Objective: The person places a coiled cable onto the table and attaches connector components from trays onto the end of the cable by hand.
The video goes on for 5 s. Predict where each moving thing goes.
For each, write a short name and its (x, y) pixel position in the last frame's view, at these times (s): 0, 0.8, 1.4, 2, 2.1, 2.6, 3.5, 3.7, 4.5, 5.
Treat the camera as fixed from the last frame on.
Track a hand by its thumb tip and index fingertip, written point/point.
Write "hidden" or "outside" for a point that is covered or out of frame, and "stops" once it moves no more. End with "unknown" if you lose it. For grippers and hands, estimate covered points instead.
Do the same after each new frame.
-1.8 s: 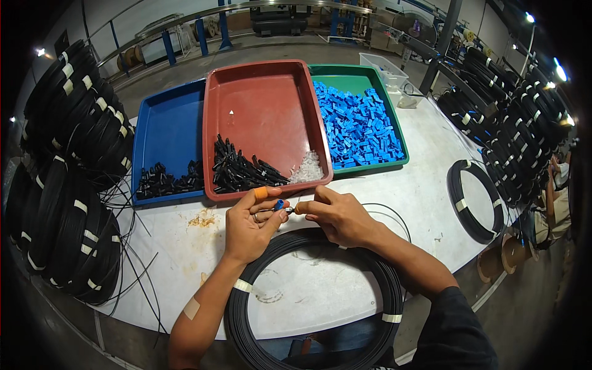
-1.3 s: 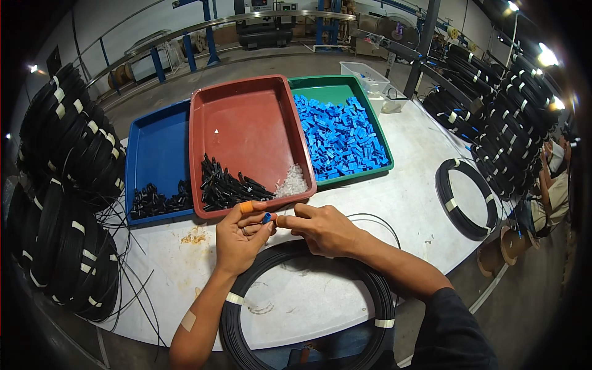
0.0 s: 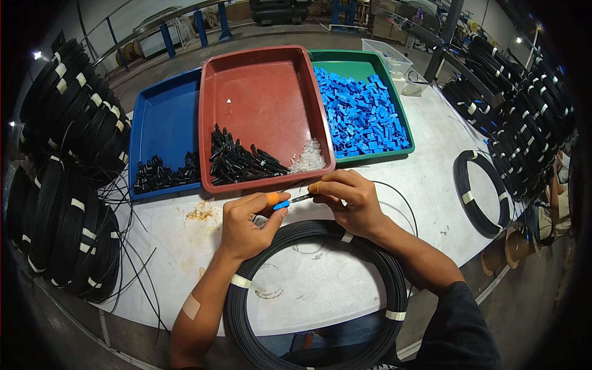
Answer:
blue connector housing: (281, 205) (286, 206) (288, 215) (293, 219) (294, 219) hidden hidden hidden hidden hidden
left hand: (282, 211)/(284, 194) (288, 216)/(277, 180) (290, 220)/(284, 190) (298, 222)/(295, 197) (297, 222)/(295, 202) (293, 219)/(292, 214) (293, 227)/(299, 221) (294, 224)/(291, 218) (295, 222)/(294, 215) (293, 226)/(300, 220)
right hand: (320, 198)/(312, 188) (310, 206)/(308, 197) (307, 211)/(308, 201) (314, 212)/(317, 210) (313, 213)/(315, 209) (319, 213)/(314, 211) (312, 217)/(310, 211) (306, 219)/(308, 208) (314, 214)/(313, 208) (314, 219)/(313, 213)

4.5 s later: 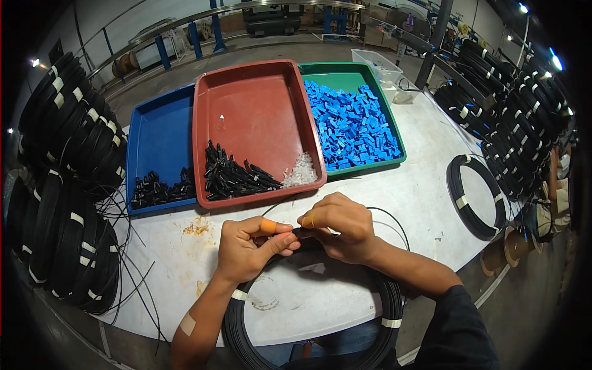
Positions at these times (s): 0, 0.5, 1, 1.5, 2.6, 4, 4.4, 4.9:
left hand: (289, 236)/(288, 228) (287, 240)/(293, 233) (293, 239)/(293, 232) (290, 241)/(288, 233) (294, 242)/(292, 233) (289, 238)/(289, 236) (296, 243)/(291, 236) (288, 240)/(289, 241)
right hand: (307, 227)/(306, 222) (307, 231)/(306, 226) (310, 229)/(309, 225) (308, 230)/(308, 223) (309, 230)/(313, 232) (305, 232)/(307, 223) (314, 234)/(311, 235) (311, 231)/(313, 229)

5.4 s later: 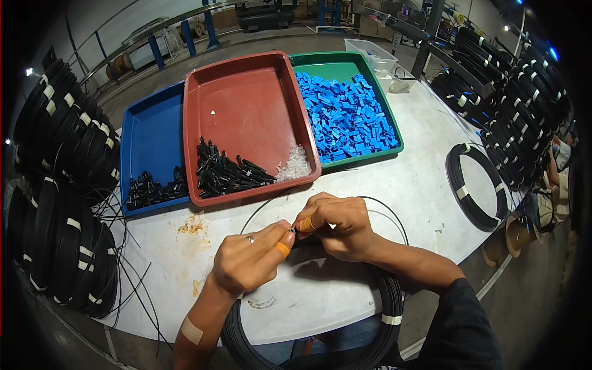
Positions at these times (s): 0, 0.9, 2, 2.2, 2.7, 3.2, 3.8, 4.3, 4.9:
coiled black cable with tape bands: (312, 307) (312, 310) (312, 307) (310, 306) (310, 314) outside (325, 350) (322, 322) (318, 314)
blue connector housing: hidden hidden (224, 237) (237, 210) hidden hidden hidden hidden hidden
left hand: (284, 240)/(284, 239) (283, 234)/(282, 240) (202, 329)/(197, 309) outside/(229, 354) (280, 368)/(239, 355) unknown
right hand: (311, 228)/(310, 228) (310, 225)/(307, 225) outside/(334, 355) (336, 367)/(314, 327) (300, 243)/(289, 207) (458, 215)/(366, 218) (458, 258)/(413, 248) (397, 226)/(387, 217) (385, 245)/(375, 228)

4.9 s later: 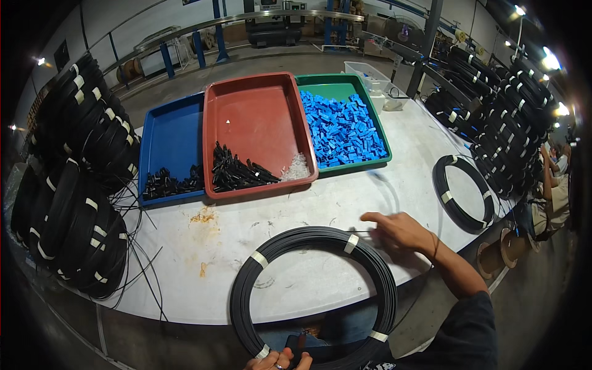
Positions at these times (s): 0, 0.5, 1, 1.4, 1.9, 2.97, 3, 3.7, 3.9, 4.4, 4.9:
coiled black cable with tape bands: (313, 298) (308, 274) (309, 279) (305, 274) (299, 273) (290, 261) (291, 262) (310, 275) stops
small black connector boot: hidden hidden hidden hidden hidden hidden hidden (205, 150) (258, 168) (276, 190) (280, 196)
left hand: (308, 365)/outside (329, 331)/(372, 323) (351, 337)/(388, 322) (367, 360)/(387, 331) (162, 202)/(165, 196) (170, 173)/(171, 166) (170, 174)/(171, 168) (208, 156)/(205, 149) (259, 173)/(255, 165) (278, 195)/(277, 185) (280, 201)/(278, 191)
right hand: (375, 241)/(366, 226) (449, 188)/(429, 191) (364, 175)/(374, 161) (309, 142)/(312, 141) (263, 219)/(264, 213) (269, 225)/(255, 217) (269, 224)/(255, 217) (303, 191)/(299, 186) (305, 186)/(307, 182) (312, 193)/(316, 192) (310, 195)/(315, 195)

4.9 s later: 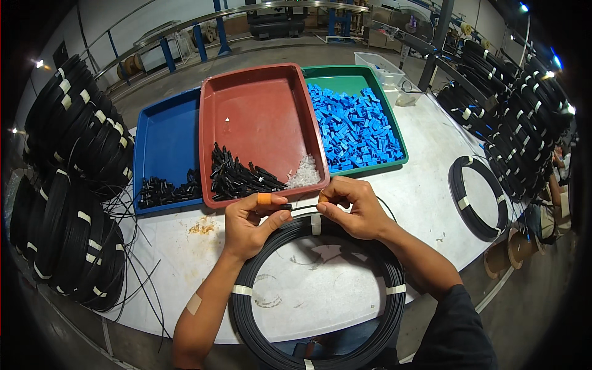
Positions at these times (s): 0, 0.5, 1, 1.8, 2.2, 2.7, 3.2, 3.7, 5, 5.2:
coiled black cable with tape bands: (318, 294) (320, 294) (320, 295) (319, 296) (317, 295) (317, 285) (311, 282) (317, 292) (318, 296) (320, 296)
small black connector boot: (286, 207) (287, 210) (298, 214) (300, 219) (300, 221) hidden hidden hidden hidden hidden
long black connector body: hidden hidden hidden hidden hidden hidden hidden (233, 159) (298, 193) (298, 195)
left hand: (286, 213)/(284, 201) (288, 217)/(286, 204) (297, 223)/(294, 205) (293, 225)/(292, 219) (282, 217)/(285, 206) (215, 174)/(213, 167) (214, 182)/(229, 172) (230, 155)/(237, 151) (301, 210)/(306, 196) (299, 209)/(304, 193)
right hand: (320, 207)/(326, 205) (324, 206)/(328, 205) (323, 213)/(328, 210) (309, 226)/(306, 219) (311, 229)/(304, 221) (317, 236)/(309, 227) (322, 242)/(312, 231) (314, 234)/(307, 227) (320, 220)/(315, 211) (319, 222)/(314, 214)

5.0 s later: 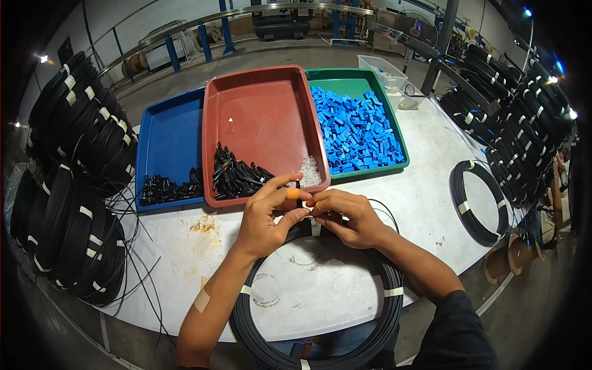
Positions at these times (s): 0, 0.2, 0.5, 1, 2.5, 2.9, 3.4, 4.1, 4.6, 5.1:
long black connector body: (299, 194) (299, 196) (295, 197) (302, 212) (307, 210) (309, 214) (310, 215) (305, 219) (294, 211) (307, 220)
left hand: (302, 211)/(307, 198) (300, 210)/(305, 194) (297, 210)/(304, 196) (305, 220)/(307, 206) (293, 210)/(293, 209) (302, 213)/(300, 212) (302, 219)/(300, 218) (308, 226)/(302, 194) (302, 218)/(286, 201) (314, 226)/(289, 200)
right hand: (319, 221)/(315, 213) (319, 223)/(314, 215) (319, 228)/(314, 220) (318, 225)/(316, 216) (321, 217)/(321, 213) (322, 218)/(319, 216) (321, 219)/(319, 219) (325, 224)/(323, 215) (331, 218)/(331, 202) (329, 229)/(331, 222)

